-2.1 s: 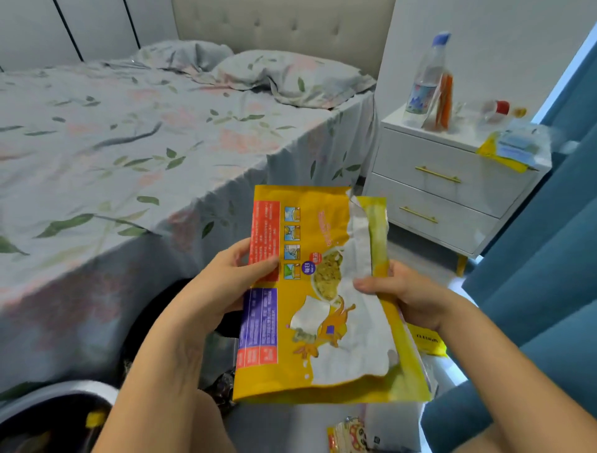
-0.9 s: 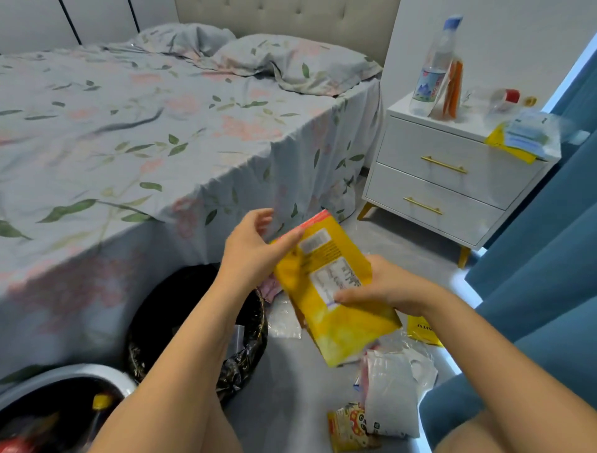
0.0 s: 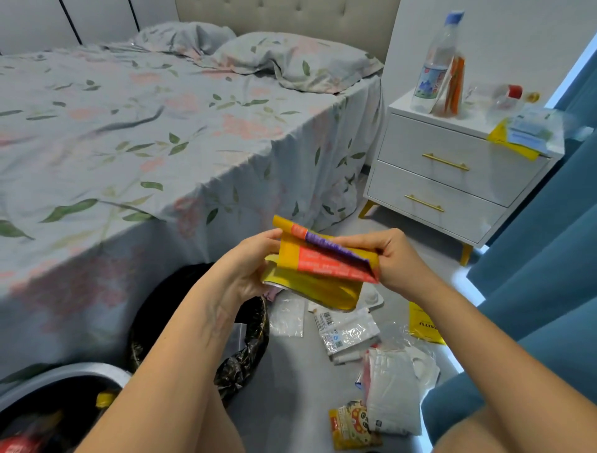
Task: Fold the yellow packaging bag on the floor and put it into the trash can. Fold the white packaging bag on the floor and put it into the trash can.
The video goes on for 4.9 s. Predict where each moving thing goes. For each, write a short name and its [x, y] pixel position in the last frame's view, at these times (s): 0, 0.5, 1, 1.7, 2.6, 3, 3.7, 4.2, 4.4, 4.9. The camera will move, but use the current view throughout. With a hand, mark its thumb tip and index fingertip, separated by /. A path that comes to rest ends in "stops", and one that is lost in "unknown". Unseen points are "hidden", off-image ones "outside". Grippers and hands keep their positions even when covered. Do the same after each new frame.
large yellow packaging bag: [322, 265] [314, 247] [306, 274] [212, 330] [216, 353] [228, 345] hidden hidden hidden hidden
white packaging bag: [393, 390] [393, 390] [393, 390] [393, 390] [393, 390] [393, 390] [393, 388] [390, 380] [385, 338] [397, 252]
left hand: [294, 248]/[304, 239] [294, 236]/[295, 226] [302, 280]/[289, 269] [206, 331]/[200, 320] [224, 336]/[215, 331] [319, 272]/[308, 273] [325, 311]/[335, 325] [329, 313]/[326, 321] [336, 307]/[332, 310] [373, 254]/[354, 259]
right hand: [341, 256]/[324, 235] [350, 233]/[334, 212] [308, 262]/[314, 253] [330, 282]/[333, 287] [346, 292]/[339, 293] [366, 357]/[355, 351] [389, 397]/[423, 379] [384, 385]/[400, 378] [380, 340]/[385, 334] [395, 259]/[391, 244]

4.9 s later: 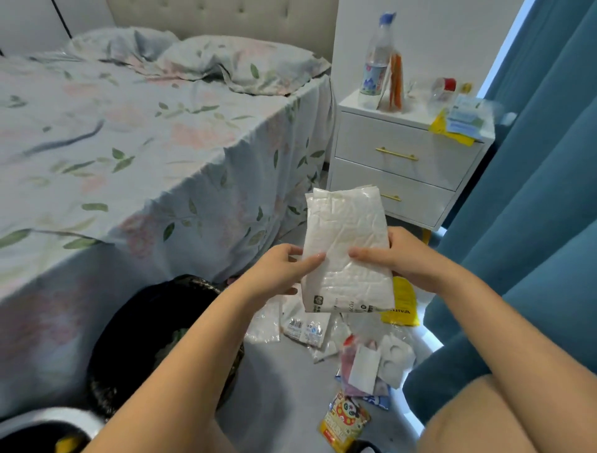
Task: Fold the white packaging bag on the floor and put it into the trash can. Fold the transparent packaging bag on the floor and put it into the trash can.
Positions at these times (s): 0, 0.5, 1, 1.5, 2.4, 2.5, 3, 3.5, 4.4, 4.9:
white packaging bag: [347, 249] [308, 244] [299, 244] [268, 262] [188, 353] [189, 354] [170, 338] stops
glossy translucent bag with barcode: [305, 324] [305, 324] [305, 324] [305, 324] [305, 324] [305, 324] [305, 324] [305, 324] [306, 303] [299, 223]
left hand: [329, 253]/[314, 259] [294, 242]/[296, 256] [296, 226]/[280, 219] [269, 254]/[254, 245] [179, 340]/[165, 342] [178, 344]/[169, 349] [170, 316]/[172, 312] [302, 293]/[292, 291] [283, 268]/[279, 272] [278, 250]/[263, 247]
right hand: [349, 255]/[346, 241] [307, 284]/[318, 198] [299, 261]/[306, 256] [308, 271]/[313, 258] [317, 294]/[317, 288] [318, 290]/[319, 286] [325, 298]/[327, 297] [335, 319]/[337, 320] [315, 320]/[318, 321] [329, 229]/[326, 217]

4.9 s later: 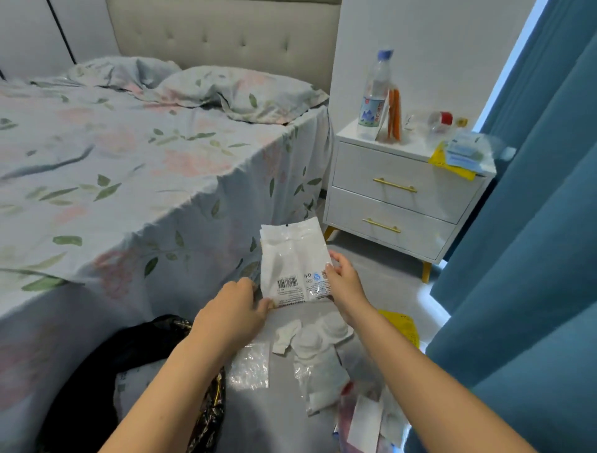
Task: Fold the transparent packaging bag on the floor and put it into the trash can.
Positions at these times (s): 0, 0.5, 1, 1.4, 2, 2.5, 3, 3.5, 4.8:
glossy translucent bag with barcode: [295, 262] [283, 287] [263, 286] [268, 308] [265, 306] [168, 360] [108, 424] [131, 433] [158, 413]
left hand: [270, 294]/[254, 288] [264, 280]/[256, 285] [241, 283]/[243, 277] [259, 290]/[260, 290] [269, 301]/[266, 296] [165, 345]/[162, 339] [116, 401]/[112, 393] [122, 401]/[125, 387] [283, 356]/[284, 352]
right hand: [327, 266]/[323, 253] [323, 285]/[321, 253] [275, 320]/[286, 244] [281, 319]/[285, 290] [281, 307]/[277, 301] [275, 327]/[269, 317] [300, 351]/[297, 340] [306, 352]/[303, 341] [339, 370]/[338, 359]

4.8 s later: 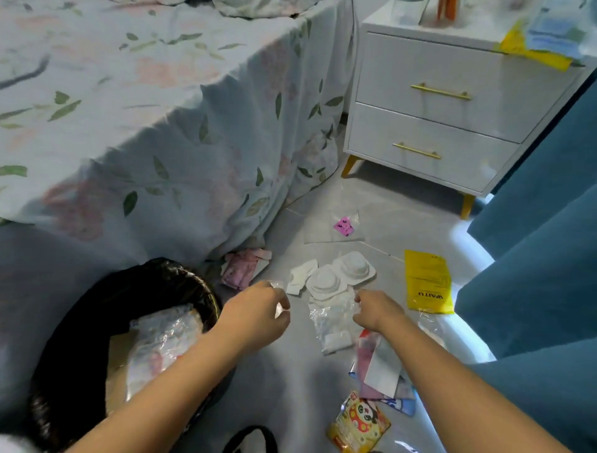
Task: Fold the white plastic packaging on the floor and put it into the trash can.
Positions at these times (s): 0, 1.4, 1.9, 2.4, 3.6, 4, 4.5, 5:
white plastic packaging with green strip: [335, 320] [356, 274] [297, 280] [240, 283] [228, 282] [225, 242] [127, 278] [160, 323]
white two-cup plastic tray: [340, 276] [312, 248] hidden hidden hidden hidden hidden [314, 243]
left hand: [290, 305]/[292, 300] [284, 259]/[285, 251] [306, 262]/[250, 223] [252, 260]/[254, 244] [205, 243]/[210, 235] [132, 138]/[237, 215] [209, 263]/[234, 227] [218, 315]/[222, 283]
right hand: [357, 316]/[357, 303] [349, 268]/[351, 264] [313, 286]/[314, 249] [257, 310]/[264, 250] [252, 293]/[258, 239] [289, 224]/[285, 247] [240, 300]/[197, 229] [219, 316]/[209, 315]

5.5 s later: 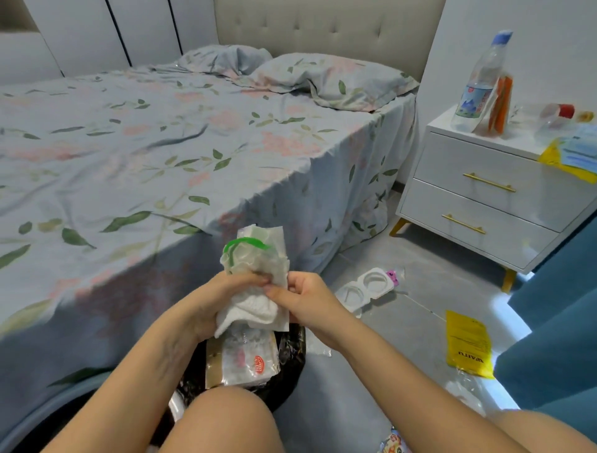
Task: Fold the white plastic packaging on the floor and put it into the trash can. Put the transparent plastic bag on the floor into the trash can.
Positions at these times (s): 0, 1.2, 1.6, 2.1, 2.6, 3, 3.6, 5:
white plastic packaging with green strip: [254, 280] [230, 353] [233, 359] [254, 367] stops
small transparent plastic bag: [317, 346] [317, 346] [317, 346] [317, 346] [317, 346] [308, 310] [326, 331] [239, 333]
left hand: [277, 288]/[279, 284] [239, 354]/[220, 348] [227, 341]/[223, 326] [267, 308]/[261, 299] [268, 325]/[267, 326] [268, 331]/[269, 331] [262, 328]/[265, 330] [225, 337]/[223, 334]
right hand: [263, 288]/[259, 286] [264, 331]/[267, 333] [283, 338]/[285, 335] [335, 332]/[333, 334] [310, 355]/[313, 330] [314, 344]/[314, 337] [341, 347]/[343, 348] [326, 320]/[327, 328]

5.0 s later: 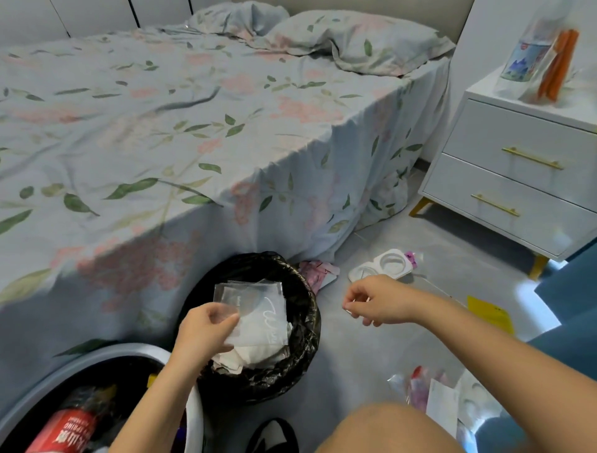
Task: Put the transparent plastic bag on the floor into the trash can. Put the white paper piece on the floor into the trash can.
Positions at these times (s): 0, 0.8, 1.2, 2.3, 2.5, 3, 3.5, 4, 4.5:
small transparent plastic bag: [252, 313] [261, 331] [272, 341] stops
white paper piece: [355, 298] [355, 298] [355, 298] [355, 302] [346, 320] [323, 265] [300, 271] [255, 317] [244, 334]
left hand: [237, 315]/[235, 311] [224, 321]/[225, 310] [300, 275]/[294, 266] [308, 278]/[312, 263] [311, 283]/[314, 272] [314, 282]/[304, 266] [314, 288]/[311, 276] [261, 322]/[233, 326] [235, 336]/[231, 328]
right hand: [346, 303]/[346, 311] [355, 319]/[357, 315] [372, 315]/[380, 312] [352, 306]/[352, 302] [345, 321]/[345, 317] [317, 264]/[316, 263] [292, 272]/[287, 269] [319, 290]/[320, 285] [357, 296]/[353, 292]

